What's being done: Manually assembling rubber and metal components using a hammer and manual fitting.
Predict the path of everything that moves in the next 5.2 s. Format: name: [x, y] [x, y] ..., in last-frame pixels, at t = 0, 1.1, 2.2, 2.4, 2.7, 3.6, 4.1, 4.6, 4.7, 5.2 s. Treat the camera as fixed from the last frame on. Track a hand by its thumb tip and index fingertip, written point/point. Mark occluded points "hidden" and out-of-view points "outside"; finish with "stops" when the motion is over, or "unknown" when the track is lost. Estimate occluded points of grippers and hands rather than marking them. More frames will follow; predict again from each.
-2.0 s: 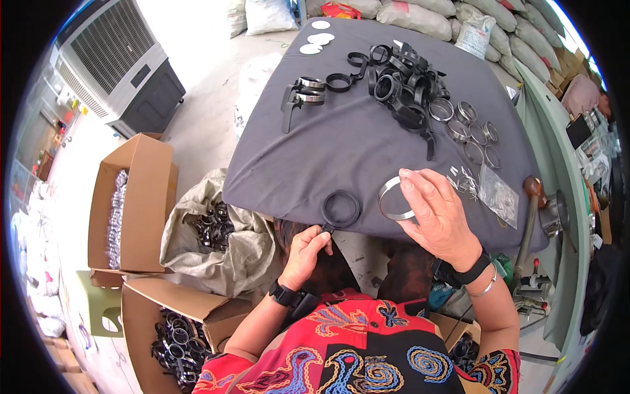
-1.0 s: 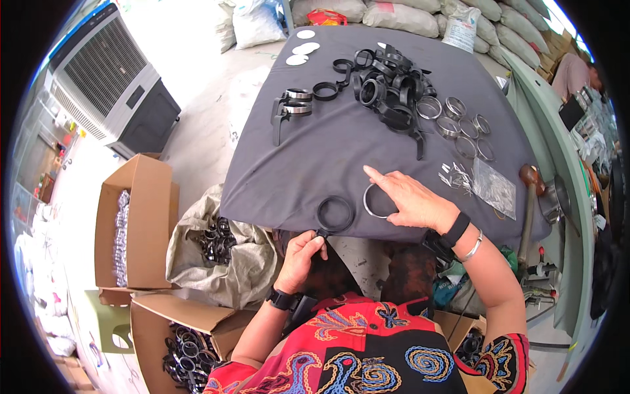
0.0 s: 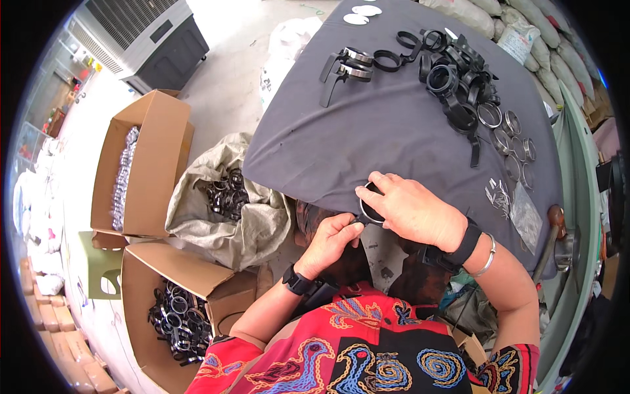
black plastic ring with handle: [371, 208] [385, 160] [382, 90] stops
silver metal ring: [376, 202] [383, 157] [387, 87] stops
black plastic ring with handle: hidden hidden [449, 82] [433, 158] [379, 184] [381, 202] [380, 203] [378, 208] [377, 208] [372, 205]
silver metal ring: [514, 167] [514, 167] [514, 167] [514, 167] [512, 164] [433, 190] [423, 202] [387, 208] [385, 207] [376, 202]
left hand: [360, 225]/[355, 238] [368, 181]/[348, 185] [358, 114]/[348, 93] [414, 189]/[412, 179] [383, 217]/[378, 227] [368, 229]/[364, 237] stops
right hand: [387, 216]/[365, 191] [393, 141]/[393, 128] [461, 98]/[470, 75] [463, 170]/[457, 151] [497, 159]/[499, 157] [443, 180]/[444, 172] [435, 209]/[426, 179] [401, 223]/[381, 187] [399, 222]/[377, 189] [374, 219]/[367, 179]

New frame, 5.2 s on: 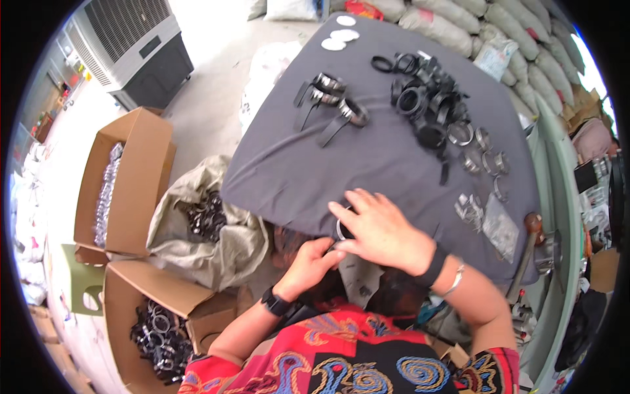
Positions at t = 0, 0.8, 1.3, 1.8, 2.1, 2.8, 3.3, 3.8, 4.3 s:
black plastic ring with handle: [345, 226] [340, 94] stops
silver metal ring: [348, 223] [344, 90] [349, 93] stops
black plastic ring with handle: hidden hidden [438, 116] [430, 131] [385, 170] [375, 180] stops
silver metal ring: [472, 162] [472, 162] [472, 162] [472, 162] [472, 162] [473, 159] [392, 218] [379, 228] [396, 235]
thin silver metal ring: hidden hidden hidden hidden hidden [475, 156] [401, 225] [427, 190] [427, 192]
left hand: [344, 251]/[340, 258] [330, 120]/[318, 133] [346, 125]/[346, 90] [432, 163]/[436, 148] [385, 197]/[382, 209] [377, 205]/[364, 207] [388, 222]/[389, 228] [350, 223]/[358, 240] [346, 200]/[339, 191]
right hand: [345, 239]/[338, 201] [409, 168]/[413, 153] [415, 129]/[420, 126] [436, 122]/[438, 129] [386, 202]/[382, 203] [469, 168]/[473, 167] [407, 235]/[410, 234] [421, 200]/[423, 197] [411, 241]/[403, 239]

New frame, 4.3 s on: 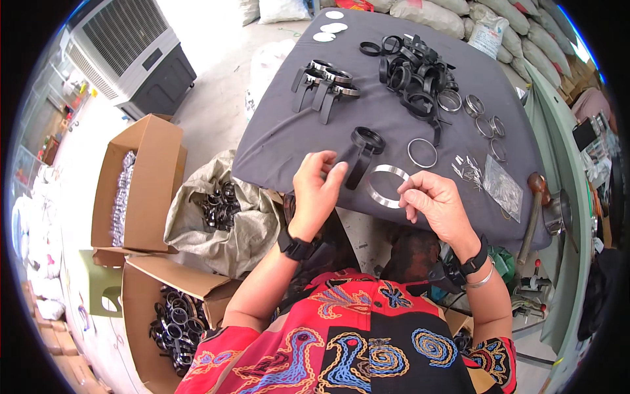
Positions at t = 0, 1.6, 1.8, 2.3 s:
black plastic ring with handle: [366, 143] [342, 186] [340, 186] hidden
silver metal ring: [391, 186] [341, 181] [339, 180] hidden
left hand: [344, 164]/[337, 158] [334, 205]/[334, 223] stops
right hand: [406, 190]/[399, 191] [358, 195]/[333, 169] [355, 198]/[330, 172] [315, 191]/[311, 164]

